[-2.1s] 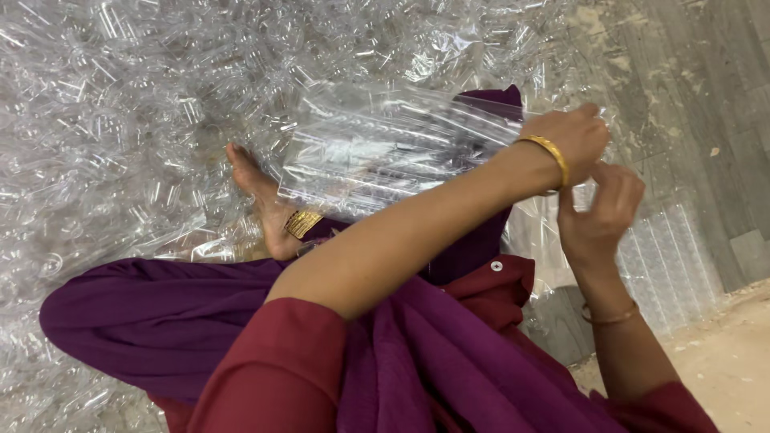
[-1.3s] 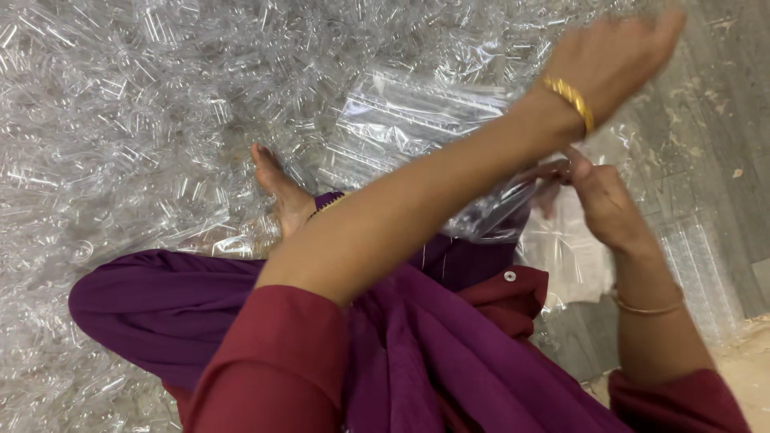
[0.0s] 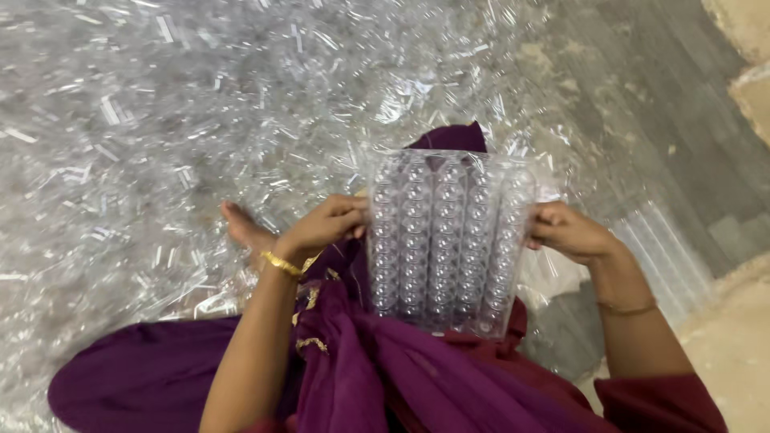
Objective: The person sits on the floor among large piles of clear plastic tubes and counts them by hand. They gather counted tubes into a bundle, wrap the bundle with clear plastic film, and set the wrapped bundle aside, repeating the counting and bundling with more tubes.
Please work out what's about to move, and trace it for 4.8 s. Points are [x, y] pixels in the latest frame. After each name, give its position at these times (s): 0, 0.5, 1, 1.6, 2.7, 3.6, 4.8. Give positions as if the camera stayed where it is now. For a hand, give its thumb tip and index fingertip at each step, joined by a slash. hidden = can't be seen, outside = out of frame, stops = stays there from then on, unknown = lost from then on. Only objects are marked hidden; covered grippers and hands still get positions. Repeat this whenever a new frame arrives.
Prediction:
filled clear packet of tubes: [448, 243] [599, 190] [683, 265] [661, 255] stops
clear plastic bag: hidden hidden hidden hidden [492, 215] [416, 231] [343, 214]
left hand: [370, 207]/[369, 225] [521, 200]/[532, 163] [497, 225]/[521, 205] [485, 214]/[495, 202] [498, 113]/[482, 124] [405, 134]/[393, 154] [279, 256]/[288, 241]
right hand: [525, 222]/[517, 225] [563, 220]/[580, 220] [652, 293]/[618, 289] [645, 287]/[622, 290] [523, 144]/[520, 154] [461, 177]/[462, 187] [341, 234]/[361, 235]

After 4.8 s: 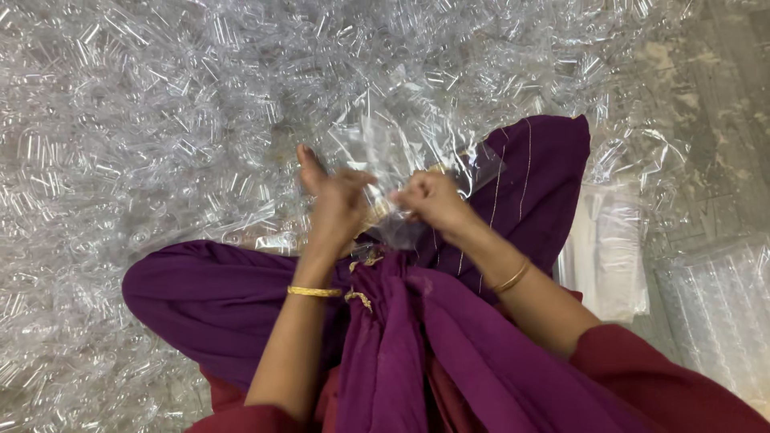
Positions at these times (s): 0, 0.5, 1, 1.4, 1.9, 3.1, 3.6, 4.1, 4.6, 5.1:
clear plastic bag: [409, 168] [392, 171] [492, 209] [398, 205] [313, 322] [301, 309] stops
bundle of clear plastic tubes: hidden hidden hidden hidden hidden [205, 183] [189, 181] [224, 180] [107, 164] [109, 167]
left hand: [338, 193]/[350, 180] [391, 199]/[411, 128] [330, 120]/[322, 106] [233, 109]/[229, 117] [187, 136]/[158, 113] [228, 168]/[207, 170] [210, 161]/[153, 147] [246, 166]/[195, 139] [116, 133]/[51, 126] [107, 133]/[47, 131]
right hand: [404, 188]/[424, 194] [358, 173]/[333, 133] [323, 126]/[328, 111] [321, 284]/[273, 260] [355, 400]/[336, 390] [333, 128]/[336, 127] [343, 169]/[344, 171] [344, 176]/[341, 178] [349, 178]/[348, 181] [349, 177]/[347, 181]

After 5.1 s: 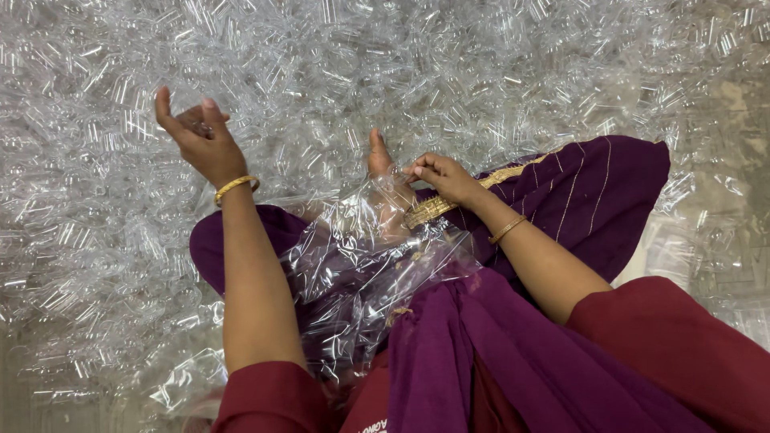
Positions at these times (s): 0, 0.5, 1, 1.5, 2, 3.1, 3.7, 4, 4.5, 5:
bundle of clear plastic tubes: [199, 120] [295, 151] [315, 149] [321, 145] [321, 136] [331, 142] [329, 136] [346, 142] [355, 151] [374, 148]
left hand: [205, 87]/[151, 77] [294, 137]/[276, 105] [309, 154]/[309, 132] [323, 157]/[316, 122] [303, 151]/[303, 113] [331, 162]/[316, 117] [332, 167]/[314, 124] [339, 177]/[333, 130] [347, 180]/[344, 136] [365, 186]/[356, 143]
right hand: [411, 167]/[407, 171] [399, 109]/[400, 116] [364, 93]/[366, 79] [340, 96]/[339, 94] [344, 105]/[337, 100] [341, 101]/[341, 101] [356, 127]/[367, 101] [380, 98]/[380, 94] [393, 117]/[394, 117] [392, 104]/[399, 89]

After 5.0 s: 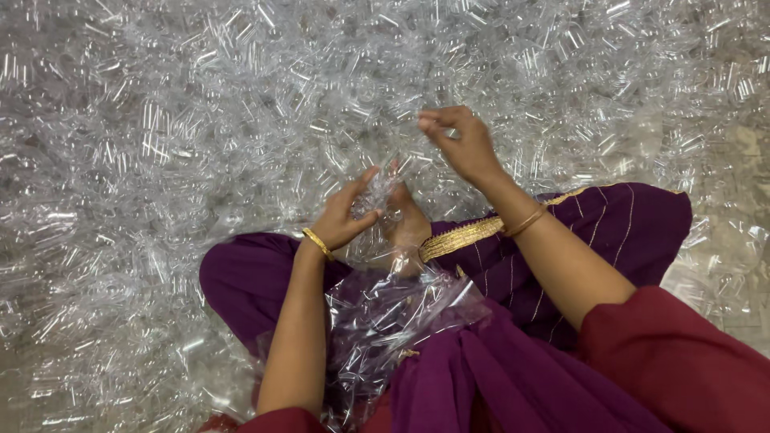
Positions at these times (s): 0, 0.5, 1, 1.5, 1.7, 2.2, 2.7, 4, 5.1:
clear plastic bag: [383, 327] [383, 327] [383, 327] [383, 327] [383, 327] [383, 327] [383, 327] [383, 327] [399, 224]
bundle of clear plastic tubes: [392, 174] [402, 159] [417, 148] [405, 152] [405, 150] [428, 142] [410, 134] [454, 75] [525, 115]
left hand: [381, 213]/[374, 168] [381, 203]/[373, 156] [387, 201]/[385, 152] [374, 201]/[372, 153] [375, 200]/[373, 152] [377, 202]/[381, 154] [369, 195]/[369, 146] [410, 173]/[400, 121] [412, 132]/[404, 98]
right hand: [415, 134]/[421, 117] [460, 126]/[475, 107] [466, 137]/[455, 95] [449, 149]/[452, 115] [470, 109]/[484, 95] [470, 96]/[470, 92] [494, 121]/[491, 116] [428, 167]/[428, 124] [584, 137]/[587, 98]

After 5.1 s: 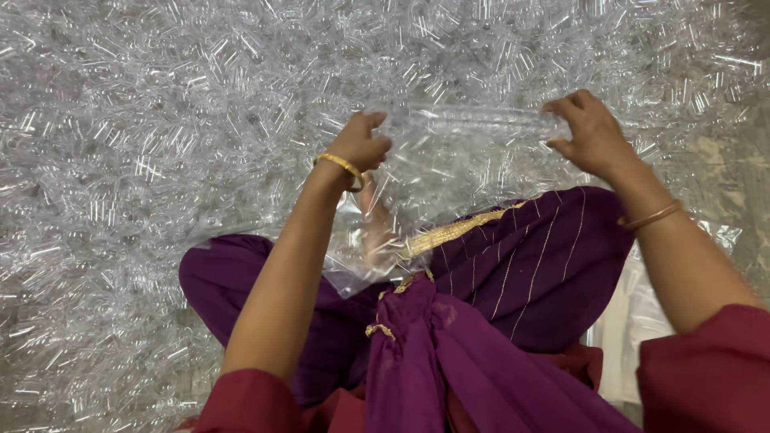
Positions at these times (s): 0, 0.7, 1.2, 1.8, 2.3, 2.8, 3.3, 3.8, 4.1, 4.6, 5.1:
clear plastic bag: [367, 223] [507, 221] [525, 236] stops
bundle of clear plastic tubes: [481, 123] [422, 212] [468, 267] stops
bundle of clear plastic tubes: hidden hidden hidden [332, 134] [344, 175] [333, 175] [327, 168] [331, 167] [327, 166] [362, 159] [354, 126]
left hand: [384, 143]/[379, 114] [688, 294]/[703, 274] [414, 179]/[416, 159] [332, 140]/[328, 116] [323, 163]/[338, 152] [322, 170]/[327, 158] [337, 179]/[318, 150] [326, 176]/[315, 147] [311, 167]/[317, 148] [366, 191]/[349, 145] [364, 178]/[333, 125]
right hand: [544, 144]/[543, 109] [488, 267]/[483, 261] [638, 300]/[619, 308] [421, 160]/[426, 150] [379, 163]/[359, 139] [393, 137]/[386, 124] [341, 144]/[346, 133] [348, 154]/[326, 138] [355, 189]/[344, 153] [384, 139]/[388, 114] [406, 136]/[405, 125]

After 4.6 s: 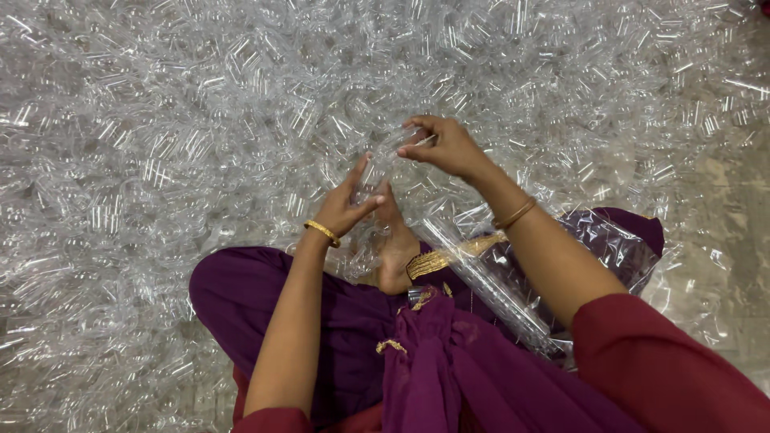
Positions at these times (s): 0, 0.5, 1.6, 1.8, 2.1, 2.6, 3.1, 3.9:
clear plastic bag: [556, 262] [556, 262] [556, 262] [556, 262] [556, 262] [556, 262] [556, 287] [546, 247]
bundle of clear plastic tubes: [379, 168] [374, 136] [349, 91] [335, 85] [311, 80] [356, 114] [506, 114] [708, 336]
left hand: [381, 201]/[365, 153] [381, 188]/[352, 133] [360, 179]/[338, 133] [353, 171]/[328, 128] [364, 152]/[334, 112] [369, 158]/[372, 137] [481, 195]/[483, 195] [617, 255]/[617, 250]
right hand: [405, 150]/[408, 124] [421, 146]/[420, 134] [384, 105]/[388, 104] [374, 146]/[384, 122] [390, 199]/[380, 171] [413, 207]/[410, 166] [528, 197]/[546, 158] [733, 401]/[756, 371]

